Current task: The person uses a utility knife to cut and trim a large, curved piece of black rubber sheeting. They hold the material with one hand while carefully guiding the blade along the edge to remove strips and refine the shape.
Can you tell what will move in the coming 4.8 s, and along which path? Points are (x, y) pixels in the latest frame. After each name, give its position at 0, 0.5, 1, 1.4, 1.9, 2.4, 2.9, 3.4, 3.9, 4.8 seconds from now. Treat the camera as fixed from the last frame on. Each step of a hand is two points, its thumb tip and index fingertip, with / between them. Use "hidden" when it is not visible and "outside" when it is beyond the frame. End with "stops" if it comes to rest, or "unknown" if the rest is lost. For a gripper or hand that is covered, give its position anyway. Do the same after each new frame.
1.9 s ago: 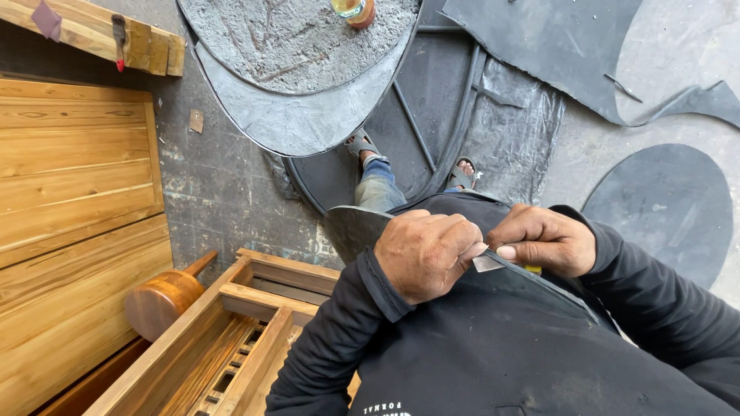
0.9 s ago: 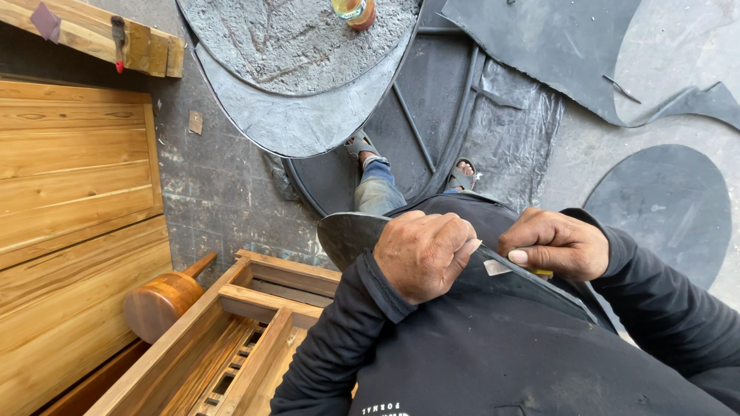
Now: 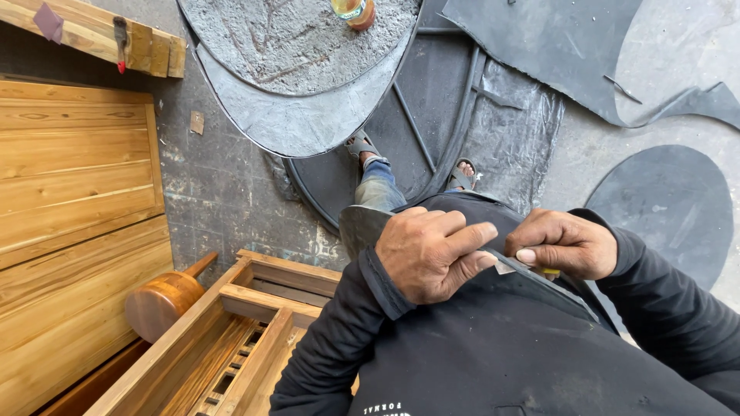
crescent-shaped black rubber piece: (478, 283) (479, 281) (482, 279) (481, 276) (480, 273) (495, 279) (391, 217) (380, 222) (375, 225) (374, 224)
left hand: (492, 256)/(490, 227) (487, 248)/(469, 251) (485, 247)/(467, 255) (481, 248)/(464, 253) (476, 245)/(461, 251) (497, 260)/(513, 229) (504, 249)/(494, 249) (500, 253)/(489, 250) (491, 246)/(480, 248) (487, 239)/(473, 246)
right hand: (522, 259)/(537, 274) (512, 261)/(534, 273) (514, 263)/(537, 275) (519, 262)/(540, 278) (525, 261)/(540, 279) (532, 263)/(558, 275) (532, 256)/(547, 272) stops

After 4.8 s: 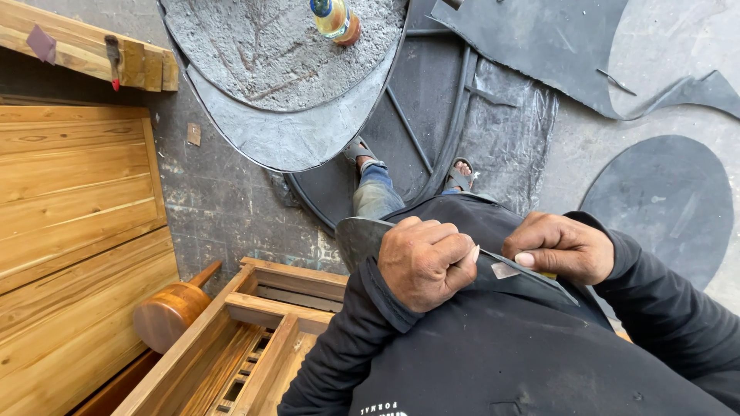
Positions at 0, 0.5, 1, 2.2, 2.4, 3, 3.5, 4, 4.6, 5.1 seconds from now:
crescent-shaped black rubber piece: (362, 238) (362, 240) (359, 246) (366, 244) (370, 243) (374, 243) (373, 246) (475, 260) (492, 265) (490, 269)
yellow and black utility knife: (548, 275) (551, 275) (553, 277) (547, 272) (547, 269) (545, 271) (549, 274) (544, 259) (560, 270) (565, 276)
left hand: (473, 249)/(460, 256) (471, 247)/(460, 256) (462, 249)/(452, 258) (483, 258)/(482, 253) (483, 258)/(481, 255) (477, 259)/(472, 260) (471, 257)/(467, 261) (465, 245)/(465, 252) (484, 244)/(475, 256) (481, 248)/(475, 257)
right hand: (518, 262)/(535, 278) (522, 263)/(537, 280) (523, 267)/(540, 284) (517, 258)/(529, 275) (512, 255)/(527, 272) (514, 261)/(537, 273) (517, 260)/(533, 275) (511, 244)/(528, 260) (529, 252)/(536, 276) (531, 257)/(549, 281)

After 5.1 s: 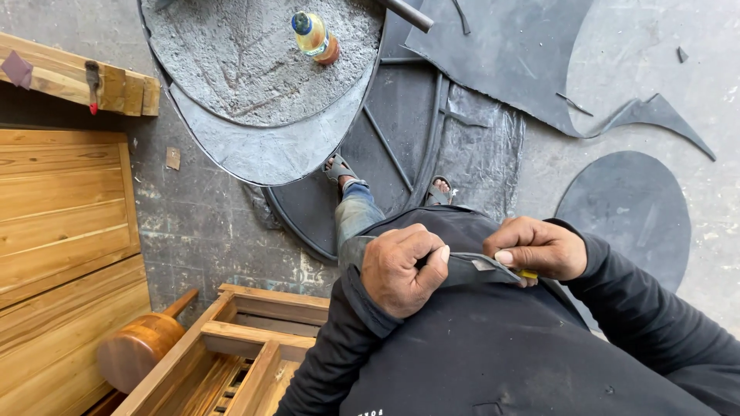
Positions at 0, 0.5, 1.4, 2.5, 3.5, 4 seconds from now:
crescent-shaped black rubber piece: (459, 270) (355, 247) (355, 250) (351, 253) (356, 260) (332, 264)
yellow and black utility knife: (528, 274) (529, 279) (524, 276) (526, 281) (558, 296) (510, 246)
left hand: (449, 249)/(444, 259) (471, 269)/(481, 253) (462, 265)/(461, 262) (457, 268)/(453, 267) (445, 265)/(446, 264) (419, 229)/(419, 224)
right hand: (497, 257)/(515, 281) (500, 268)/(526, 282) (495, 269)/(514, 285) (495, 273)/(521, 287) (532, 286)/(546, 306) (469, 246)/(473, 245)

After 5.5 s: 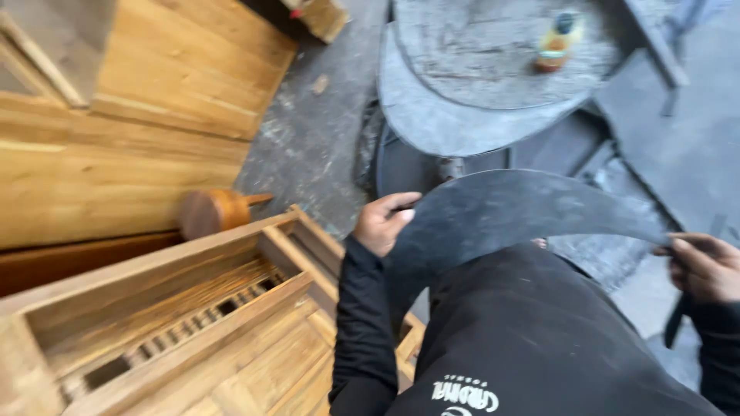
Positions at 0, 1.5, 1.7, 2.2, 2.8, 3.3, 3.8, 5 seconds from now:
crescent-shaped black rubber piece: (486, 211) (345, 183) (411, 199) (470, 242) (501, 249) (501, 253) (511, 260) (478, 246)
yellow and black utility knife: (682, 300) (641, 274) (590, 260) (582, 247) (566, 246) (558, 245) (547, 232) (567, 241)
left hand: (408, 216)/(414, 197) (344, 231)/(321, 206) (394, 239)/(384, 224) (440, 265)/(443, 274) (530, 177)/(527, 175) (494, 178)/(500, 183) (526, 203)/(527, 204) (461, 173)/(463, 174)
right hand: (683, 241)/(675, 237) (622, 221)/(615, 219) (571, 209)/(569, 192) (551, 220)/(548, 216) (530, 238)/(524, 233) (558, 213)/(546, 214) (547, 184)/(534, 184) (574, 181)/(558, 191)

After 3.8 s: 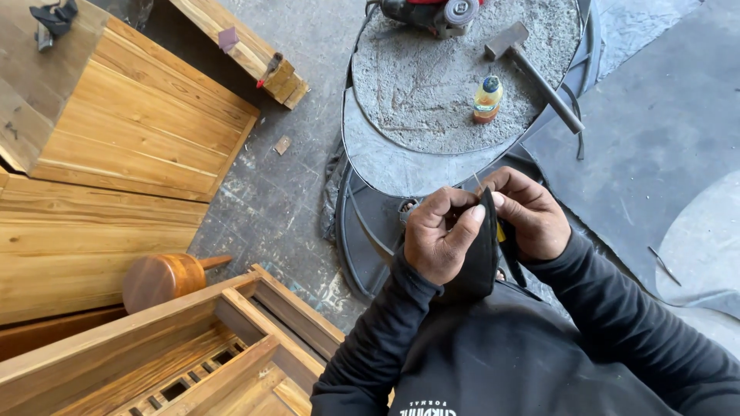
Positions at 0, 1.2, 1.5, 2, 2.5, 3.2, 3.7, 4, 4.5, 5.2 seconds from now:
crescent-shaped black rubber piece: (475, 263) (445, 253) (435, 209) (443, 197) (446, 189) (435, 264) (405, 223) (398, 193) (396, 173) (400, 176)
yellow and black utility knife: (503, 237) (523, 248) (539, 252) (528, 229) (510, 243) (487, 270) (511, 237) (485, 210) (531, 164) (540, 157)
left hand: (479, 206)/(480, 208) (421, 188)/(424, 190) (392, 144)/(394, 148) (414, 116)/(415, 114) (371, 138)/(377, 138) (353, 143)/(361, 141) (315, 168)/(348, 168) (355, 176)/(348, 173) (355, 160)/(343, 156) (353, 156)/(345, 153)
right hand: (496, 194)/(485, 196) (519, 194)/(508, 204) (543, 228)/(525, 207) (524, 236)/(529, 213) (518, 214)/(503, 233) (479, 238)/(481, 253) (502, 218)/(510, 224) (479, 188)/(485, 200) (533, 151)/(533, 150) (521, 149)/(533, 153)

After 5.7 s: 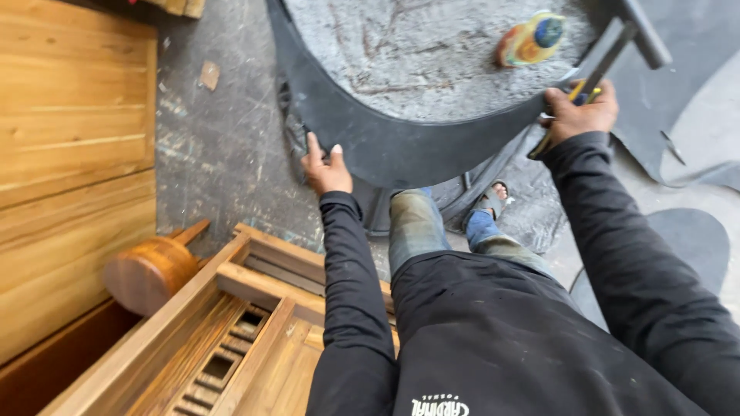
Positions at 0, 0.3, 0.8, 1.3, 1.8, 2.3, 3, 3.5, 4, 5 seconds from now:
crescent-shaped black rubber piece: (393, 150) (389, 154) (402, 153) (402, 151) (402, 148) (394, 151) (393, 174) (400, 183) (404, 182) (390, 195)
yellow and black utility knife: (584, 90) (579, 95) (577, 99) (580, 104) (568, 100) (552, 108) (547, 132) (547, 150) (554, 157) (546, 132)
left hand: (337, 152)/(312, 136) (339, 145)/(310, 138) (415, 190)/(347, 162) (408, 192)/(349, 158) (427, 177)/(349, 147) (426, 170)/(377, 133) (340, 106)/(305, 87) (312, 113)/(270, 119) (332, 153)/(315, 143) (307, 180)/(292, 178)
right hand: (553, 92)/(577, 86) (555, 93)/(575, 88) (555, 95)/(573, 87) (552, 98)/(574, 82) (545, 99)/(563, 83) (524, 114)/(553, 96) (527, 132)/(557, 110) (528, 146)/(555, 124) (539, 148)/(561, 130) (519, 138)/(554, 116)

